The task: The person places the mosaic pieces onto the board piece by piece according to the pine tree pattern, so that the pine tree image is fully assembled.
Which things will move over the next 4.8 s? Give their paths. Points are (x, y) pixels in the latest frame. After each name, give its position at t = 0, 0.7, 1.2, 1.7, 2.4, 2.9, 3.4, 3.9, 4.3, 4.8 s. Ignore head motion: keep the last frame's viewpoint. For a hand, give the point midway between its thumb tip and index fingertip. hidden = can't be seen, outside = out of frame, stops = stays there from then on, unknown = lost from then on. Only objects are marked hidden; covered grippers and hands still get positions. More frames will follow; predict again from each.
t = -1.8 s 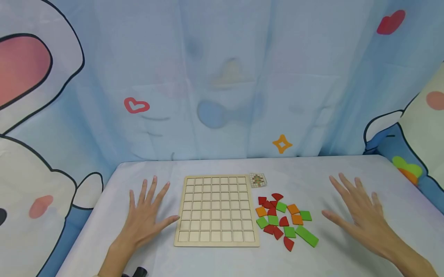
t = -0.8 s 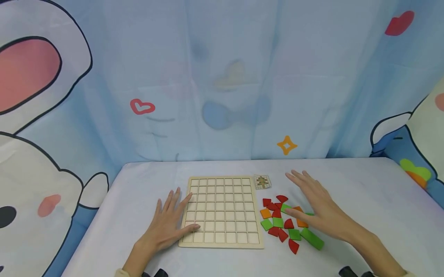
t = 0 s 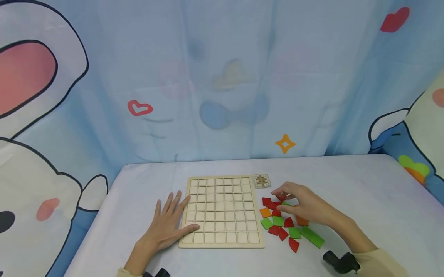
red triangle tile: (278, 203) (278, 203) (278, 203) (278, 202) (279, 202) (279, 202) (282, 200) (271, 196) (243, 187) (221, 182)
right hand: (284, 201) (286, 204) (287, 203) (286, 203) (286, 201) (288, 204) (290, 203) (280, 195) (255, 186) (233, 180)

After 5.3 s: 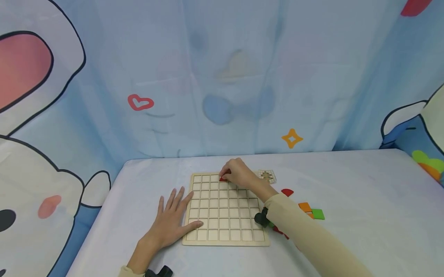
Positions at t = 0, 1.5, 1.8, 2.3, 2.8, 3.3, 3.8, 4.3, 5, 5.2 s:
right hand: (234, 176) (233, 177) (234, 177) (241, 182) (279, 220) (307, 240) (306, 245) stops

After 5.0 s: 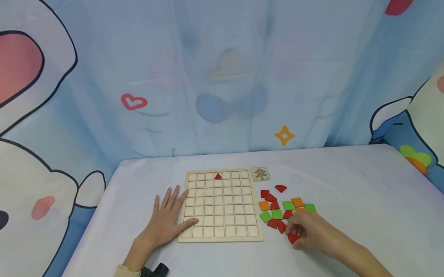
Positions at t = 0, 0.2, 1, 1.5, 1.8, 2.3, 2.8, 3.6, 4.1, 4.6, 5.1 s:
red quarter-circle tile: (293, 239) (293, 240) (249, 207) (216, 185) (210, 183) (206, 186) (207, 185) stops
right hand: (299, 237) (299, 239) (259, 209) (228, 182) (222, 179) (220, 182) (221, 180) (221, 181) (222, 182) (230, 196) (302, 220)

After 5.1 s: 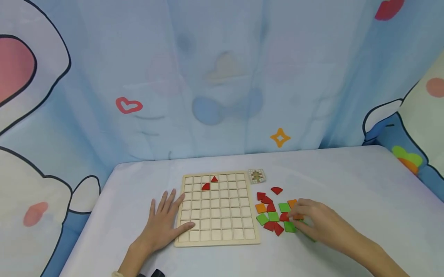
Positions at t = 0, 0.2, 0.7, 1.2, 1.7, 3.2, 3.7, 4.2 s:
green square tile: (313, 239) (313, 239) (312, 231) (313, 232) (313, 232) (293, 215) (236, 187) (215, 183)
right hand: (298, 221) (313, 227) (316, 229) (317, 230) (318, 229) (298, 212) (247, 187) (226, 181)

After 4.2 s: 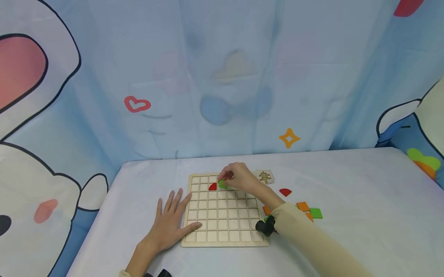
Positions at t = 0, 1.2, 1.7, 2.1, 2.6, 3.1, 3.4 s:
right hand: (233, 182) (232, 182) (232, 184) (234, 184) (246, 183) (292, 189) (281, 188)

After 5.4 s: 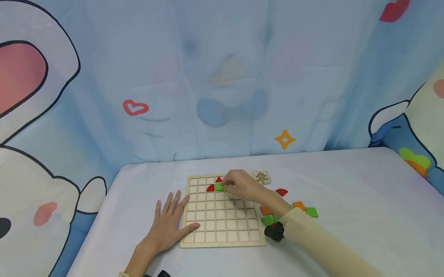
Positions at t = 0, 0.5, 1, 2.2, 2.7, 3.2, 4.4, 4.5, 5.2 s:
right hand: (236, 186) (273, 193) (235, 185) (230, 187) (230, 185) (230, 184) (289, 189) stops

